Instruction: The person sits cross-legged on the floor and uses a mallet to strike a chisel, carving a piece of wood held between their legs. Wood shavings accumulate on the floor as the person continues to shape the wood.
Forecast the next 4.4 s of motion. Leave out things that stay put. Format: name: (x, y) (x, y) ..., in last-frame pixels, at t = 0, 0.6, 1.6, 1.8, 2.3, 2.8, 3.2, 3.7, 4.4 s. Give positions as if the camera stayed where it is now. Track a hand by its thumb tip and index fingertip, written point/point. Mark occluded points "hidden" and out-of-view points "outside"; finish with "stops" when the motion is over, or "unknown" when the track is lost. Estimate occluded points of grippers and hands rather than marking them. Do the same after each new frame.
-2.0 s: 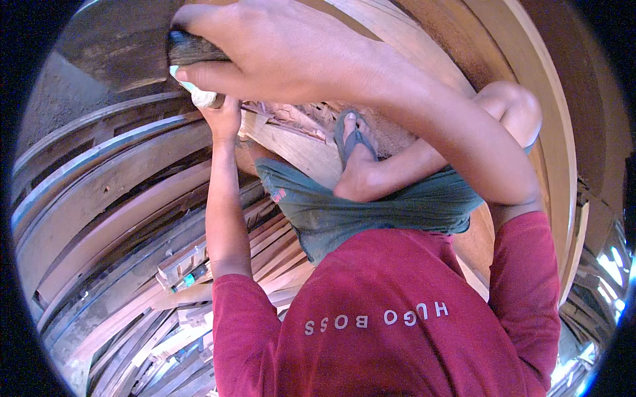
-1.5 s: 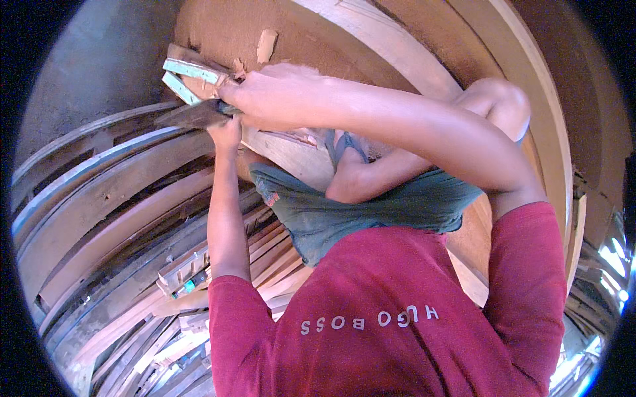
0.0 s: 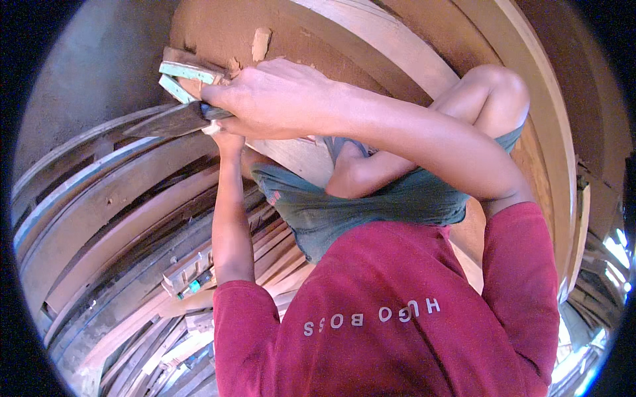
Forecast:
hatchet with dark steel head: (179, 120) (184, 67) (167, 108) (137, 106) (181, 116) (184, 114) (168, 101) (144, 76) (164, 105)
wooden-handled chisel: (212, 129) (182, 107) (205, 121) (206, 123) (208, 127) (201, 126) (180, 115) (186, 104) (192, 121)
left hand: (243, 107)/(224, 99) (204, 88)/(196, 86) (229, 100)/(209, 90) (226, 99)/(205, 88) (235, 108)/(216, 98) (223, 109)/(216, 99) (202, 95)/(190, 90) (206, 89)/(191, 81) (212, 98)/(188, 88)
right hand: (235, 123)/(227, 99) (230, 92)/(230, 67) (213, 107)/(211, 84) (185, 118)/(188, 88) (220, 122)/(215, 100) (228, 120)/(225, 100) (218, 110)/(216, 85) (191, 101)/(197, 77) (204, 120)/(206, 97)

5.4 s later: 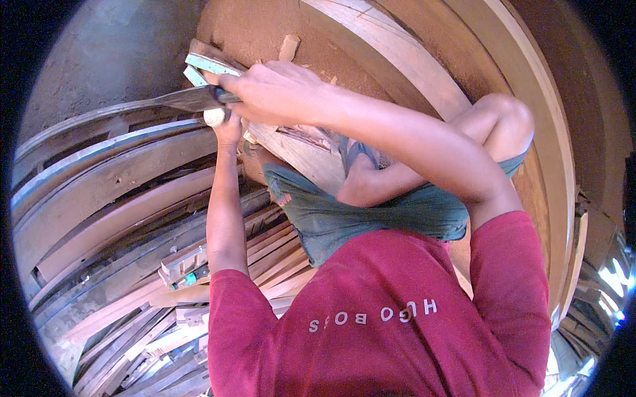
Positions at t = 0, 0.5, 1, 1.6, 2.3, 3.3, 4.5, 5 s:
hatchet with dark steel head: (196, 98) (204, 50) (185, 56) (196, 102) (175, 86) (177, 102) (184, 99) (178, 79)
wooden-handled chisel: (217, 117) (181, 98) (206, 96) (211, 119) (174, 104) (207, 116) hidden (190, 104)
left hand: (241, 100)/(230, 89) (198, 84)/(194, 85) (230, 84)/(222, 78) (228, 101)/(221, 93) (199, 78)/(192, 73) (232, 97)/(218, 84) (228, 93)/(216, 82) (211, 90)/(196, 82)
right hand: (238, 108)/(215, 80) (228, 89)/(236, 65) (208, 88)/(217, 58) (234, 113)/(232, 89) (216, 100)/(218, 81) (213, 115)/(210, 93) (218, 106)/(218, 88) (216, 97)/(221, 77)

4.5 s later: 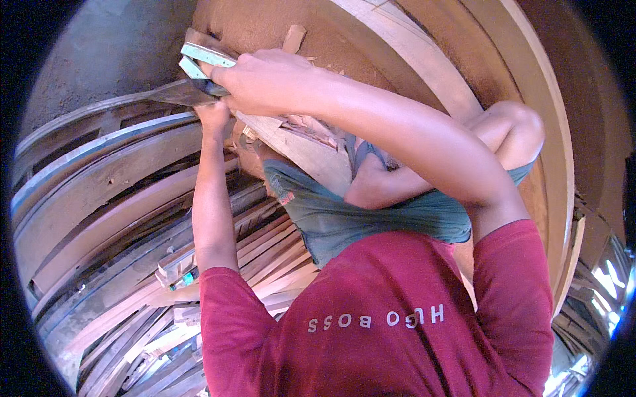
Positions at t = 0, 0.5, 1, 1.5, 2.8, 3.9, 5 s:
hatchet with dark steel head: (185, 93) (178, 71) (208, 87) (218, 106) (344, 60) (228, 111) (286, 100)
wooden-handled chisel: hidden (187, 98) (204, 108) (221, 118) (200, 127) (250, 126) (247, 122)
left hand: (229, 86)/(216, 74) (211, 83)/(194, 74) (247, 89)/(234, 77) (243, 102)/(237, 94) (224, 107)/(216, 119) (284, 114)/(270, 100) (267, 112)/(255, 103)
right hand: (223, 102)/(223, 81) (221, 92)/(227, 69) (249, 105)/(253, 84) (259, 114)/(255, 93) (339, 106)/(344, 94) (299, 155)/(294, 115) (321, 137)/(325, 111)

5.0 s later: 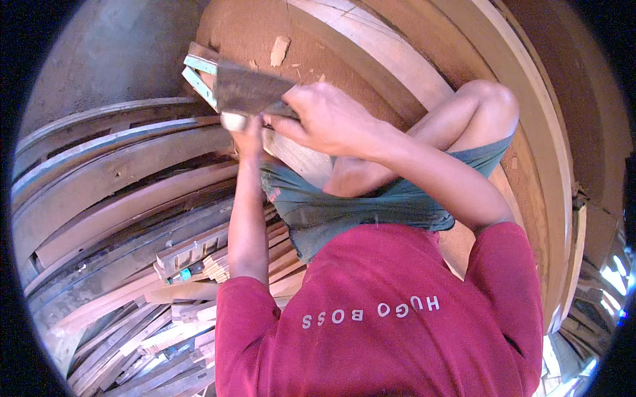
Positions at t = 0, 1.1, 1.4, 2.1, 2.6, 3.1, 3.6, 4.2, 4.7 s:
hatchet with dark steel head: (250, 91) (281, 145) (280, 112) (331, 74) (295, 168) (313, 206) (304, 191) (306, 194) (296, 206)
wooden-handled chisel: (237, 121) (243, 120) (245, 120) (246, 112) (274, 145) (277, 149) (276, 150) (262, 141) (272, 148)
left hand: (254, 112)/(244, 104) (292, 132)/(287, 135) (258, 108)/(255, 104) (267, 107)/(266, 110) (291, 133)/(286, 134) (291, 138)/(286, 140) (290, 138)/(286, 140) (277, 127)/(274, 129) (286, 136)/(283, 138)
right hand: (278, 119)/(285, 99) (327, 159)/(313, 128) (319, 127)/(320, 108) (333, 112)/(347, 104) (336, 161)/(318, 143) (333, 174)/(317, 164) (334, 165)/(317, 158) (334, 173)/(316, 157) (319, 178)/(298, 163)

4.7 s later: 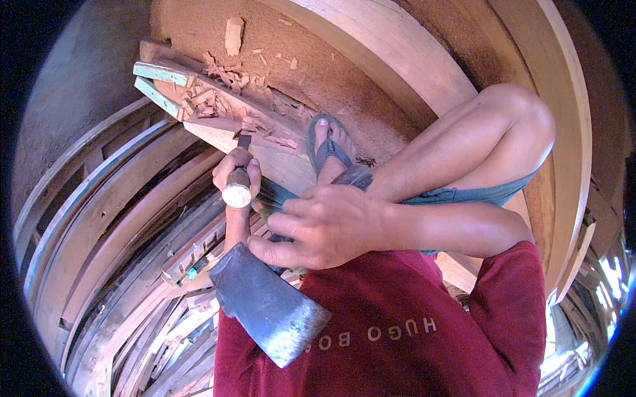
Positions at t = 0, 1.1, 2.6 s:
hatchet with dark steel head: (264, 300) (263, 247) (473, 255)
wooden-handled chisel: (238, 179) (195, 164) (180, 184)
left hand: (252, 159)/(249, 164) (216, 139)/(211, 143) (197, 177)/(188, 171)
right hand: (288, 252)/(259, 242) (303, 216)/(294, 206) (315, 157)/(254, 87)

